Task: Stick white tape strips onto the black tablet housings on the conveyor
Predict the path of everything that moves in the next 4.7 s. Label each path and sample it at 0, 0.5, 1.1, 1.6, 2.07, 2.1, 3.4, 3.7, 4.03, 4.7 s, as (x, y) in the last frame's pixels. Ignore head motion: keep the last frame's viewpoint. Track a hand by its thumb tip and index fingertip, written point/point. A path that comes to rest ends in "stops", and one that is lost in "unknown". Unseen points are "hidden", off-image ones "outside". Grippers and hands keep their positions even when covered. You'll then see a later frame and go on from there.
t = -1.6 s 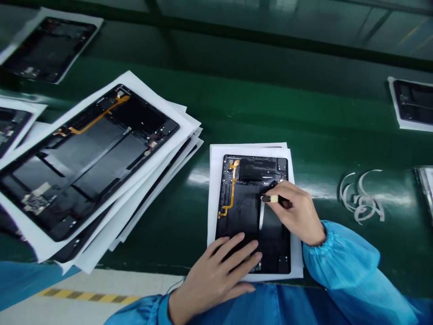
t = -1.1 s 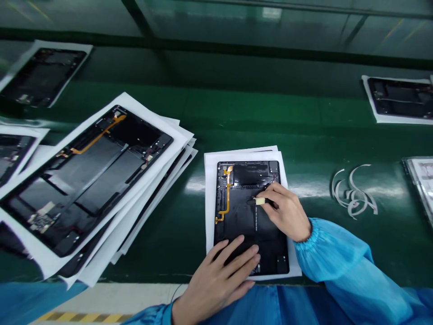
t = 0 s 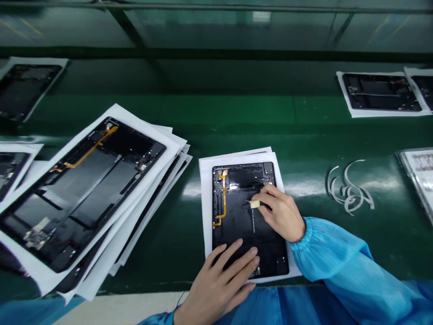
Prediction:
black tablet housing on white sheet: (248, 220) (249, 220) (250, 224) (248, 221) (223, 213) (215, 204) (180, 93) stops
black tablet housing on white sheet: hidden hidden hidden hidden (292, 229) (292, 229) (251, 210) (250, 209) (250, 212) (246, 210)
black tweezers with cream band: (255, 204) (255, 203) (269, 196) (280, 195) (292, 196) (295, 196) (301, 185) (309, 181) (299, 182) (259, 266)
left hand: (256, 282)/(259, 261) (258, 303)/(256, 258) (252, 222)/(252, 196) (204, 230)/(203, 231) (192, 217)/(168, 231) (187, 195)/(161, 204) (258, 180)/(260, 172) (245, 180)/(247, 172) (245, 185)/(248, 176) (247, 253)/(245, 246)
right hand: (263, 202)/(250, 202) (264, 201)/(252, 196) (266, 192)/(264, 186) (281, 195)/(278, 183) (287, 195)/(283, 181) (288, 195)/(284, 182) (280, 181)/(279, 181) (296, 176)/(283, 186) (289, 177)/(276, 185) (263, 249)/(242, 238)

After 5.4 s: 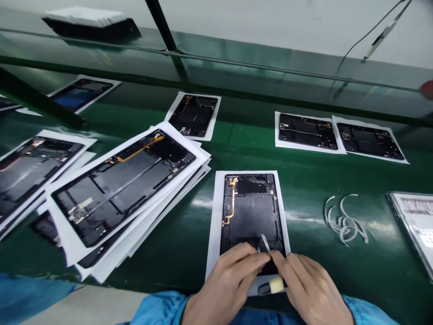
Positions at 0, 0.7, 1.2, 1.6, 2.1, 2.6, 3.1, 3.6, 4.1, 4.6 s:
black tweezers with cream band: (275, 285) (361, 229) (282, 230) (268, 205) (263, 204) (258, 206) (258, 206) (258, 206) (257, 206) (259, 204)
white tape backing strip: (265, 243) (347, 214) hidden hidden hidden hidden hidden hidden hidden hidden
right hand: (290, 276)/(270, 255) (354, 229)/(351, 216) (270, 232)/(264, 226) (259, 207)/(261, 213) (262, 204)/(256, 206) (260, 205)/(253, 206) (261, 205)/(254, 206) (261, 205)/(254, 206) (261, 206)/(254, 207) (265, 205)/(257, 193)

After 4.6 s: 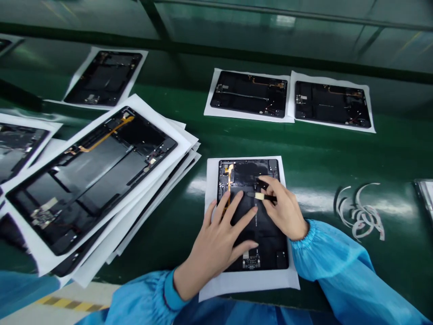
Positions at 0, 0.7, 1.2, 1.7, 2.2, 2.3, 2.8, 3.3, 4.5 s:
black tablet housing on white sheet: (252, 214) (251, 213) (251, 213) (255, 222) (248, 213) (245, 211) (240, 221) (243, 212) (228, 203)
black tablet housing on white sheet: (332, 105) (332, 105) (332, 105) (332, 105) (297, 100) (293, 96) (292, 66) outside (169, 78)
black tweezers with cream band: (260, 196) (287, 180) (284, 179) (277, 176) (309, 121) (317, 108) (363, 27) outside hidden
left hand: (256, 241)/(256, 209) (247, 200)/(246, 178) (233, 207)/(218, 182) (225, 213)/(229, 199) (222, 207)/(228, 196) (221, 208)/(229, 196) (220, 208)/(221, 190) (221, 209)/(217, 185) (225, 214)/(215, 186)
right hand: (266, 196)/(256, 183) (282, 180)/(282, 178) (280, 180)/(279, 176) (276, 178)/(274, 171) (335, 94)/(345, 93) (330, 95)/(339, 93) (340, 35)/(344, 40) outside (205, 81)/(212, 87)

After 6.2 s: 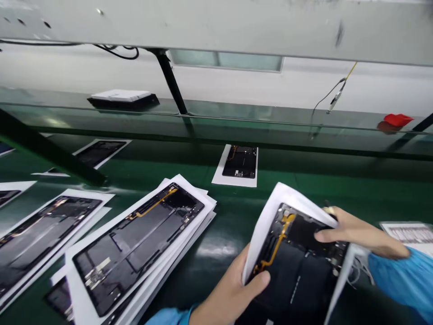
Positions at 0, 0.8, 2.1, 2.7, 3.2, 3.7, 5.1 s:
black tablet housing on white sheet: (298, 275) (260, 295) (258, 296) (258, 295) (261, 295) (260, 284) (260, 284)
black tweezers with cream band: (329, 209) (307, 255) (302, 253) (313, 255) (263, 254) outside (377, 284)
white tape backing strip: hidden hidden hidden hidden hidden (270, 309) (356, 258)
left hand: (264, 273)/(269, 244) (273, 245)/(276, 237) (269, 251)/(272, 254) (271, 251)/(272, 249) (246, 281)/(249, 280) (272, 319)/outside (256, 320)/(272, 322)
right hand: (314, 231)/(315, 221) (288, 254)/(287, 255) (284, 252)/(283, 253) (296, 251)/(295, 254) (267, 254)/(260, 250) outside (376, 281)/(361, 257)

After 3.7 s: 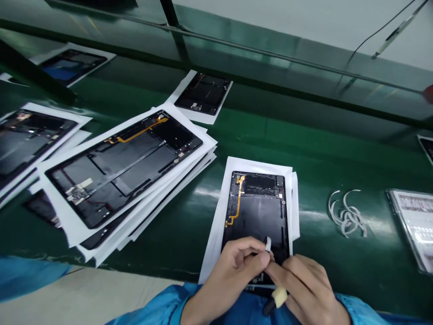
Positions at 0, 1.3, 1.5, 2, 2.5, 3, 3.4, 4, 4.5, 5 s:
black tweezers with cream band: (279, 297) (373, 239) (339, 238) (279, 203) (269, 203) stops
white tape backing strip: (269, 245) (358, 217) hidden hidden hidden hidden hidden hidden hidden hidden
left hand: (271, 253)/(271, 260) (255, 252)/(273, 257) (273, 218)/(280, 219) (262, 254)/(264, 239) (260, 277)/(266, 261) (260, 278)/(266, 263) (261, 277)/(267, 263) (259, 275)/(267, 262) (259, 274)/(268, 263) (263, 281)/(263, 243)
right hand: (287, 281)/(268, 270) (373, 236)/(365, 216) (323, 225)/(317, 213) (265, 205)/(265, 206) (266, 202)/(260, 202) (269, 203)/(260, 202) (272, 204)/(260, 202) (272, 205)/(260, 202) (273, 206)/(260, 202) (272, 203)/(264, 180)

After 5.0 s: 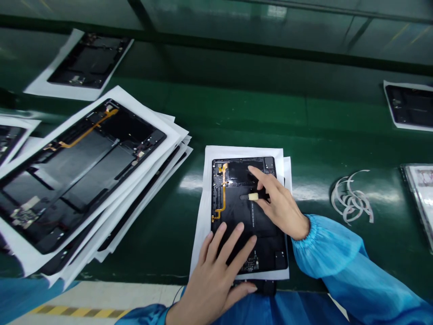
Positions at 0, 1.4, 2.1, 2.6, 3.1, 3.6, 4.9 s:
black tablet housing on white sheet: (264, 287) (264, 287) (264, 287) (248, 233) (246, 230) (248, 228) (245, 229)
black tablet housing on white sheet: (248, 215) (232, 201) (228, 89) stops
black tweezers with cream band: (254, 197) (294, 194) (314, 190) (316, 210) (317, 210) (314, 217) (313, 225)
left hand: (255, 278)/(254, 240) (203, 185)/(176, 187) (258, 159)/(261, 149) (258, 174)/(261, 168) (237, 129)/(230, 115) (269, 199)/(275, 197) (264, 199)/(266, 203)
right hand: (262, 195)/(249, 172) (292, 189)/(290, 176) (305, 185)/(294, 184) (296, 204)/(293, 203) (295, 203)/(293, 203) (291, 209)/(291, 210) (290, 214)/(286, 213)

